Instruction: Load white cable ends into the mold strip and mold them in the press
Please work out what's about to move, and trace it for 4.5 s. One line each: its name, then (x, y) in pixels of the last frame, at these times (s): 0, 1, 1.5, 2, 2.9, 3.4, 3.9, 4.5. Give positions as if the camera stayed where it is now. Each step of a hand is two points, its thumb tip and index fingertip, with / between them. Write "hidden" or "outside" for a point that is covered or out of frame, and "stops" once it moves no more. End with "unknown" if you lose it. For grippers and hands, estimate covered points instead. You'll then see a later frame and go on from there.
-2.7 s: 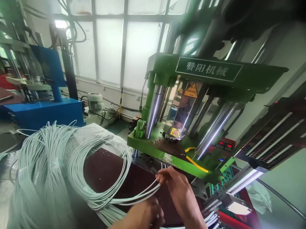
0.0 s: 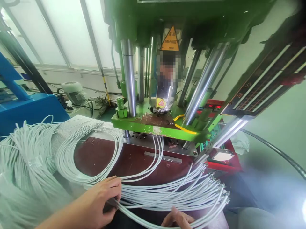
flat metal mold strip: (164, 157) (164, 157) (164, 157) (164, 157) (194, 178) (192, 190) (185, 187) (192, 190)
bunch of white cables with metal ends: (141, 222) (216, 218) (197, 209) (185, 205) (180, 210) (189, 220) stops

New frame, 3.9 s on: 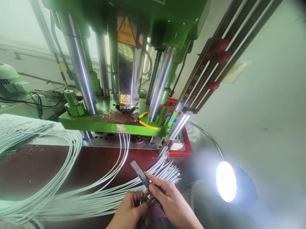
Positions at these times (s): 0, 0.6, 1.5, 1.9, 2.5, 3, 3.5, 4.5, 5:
flat metal mold strip: (146, 181) (152, 183) (147, 184) (150, 183) (148, 184) (149, 185) (153, 182) (149, 181) (149, 180)
bunch of white cables with metal ends: (142, 215) (143, 214) (146, 214) (146, 212) (147, 213) (148, 214) (150, 211) (148, 211) (146, 210)
left hand: (157, 201)/(149, 218) (151, 196)/(149, 206) (154, 196)/(150, 207) (149, 192)/(149, 201) (150, 192)/(145, 204) (152, 192)/(148, 203) (148, 190)/(148, 196) (145, 184)/(141, 196) (145, 183)/(144, 194)
right hand: (150, 183)/(144, 171) (154, 182)/(148, 170) (152, 187)/(145, 174) (156, 186)/(147, 174) (155, 188)/(146, 176) (156, 189)/(147, 176) (160, 185)/(152, 174) (155, 185)/(148, 173) (156, 183)/(147, 172)

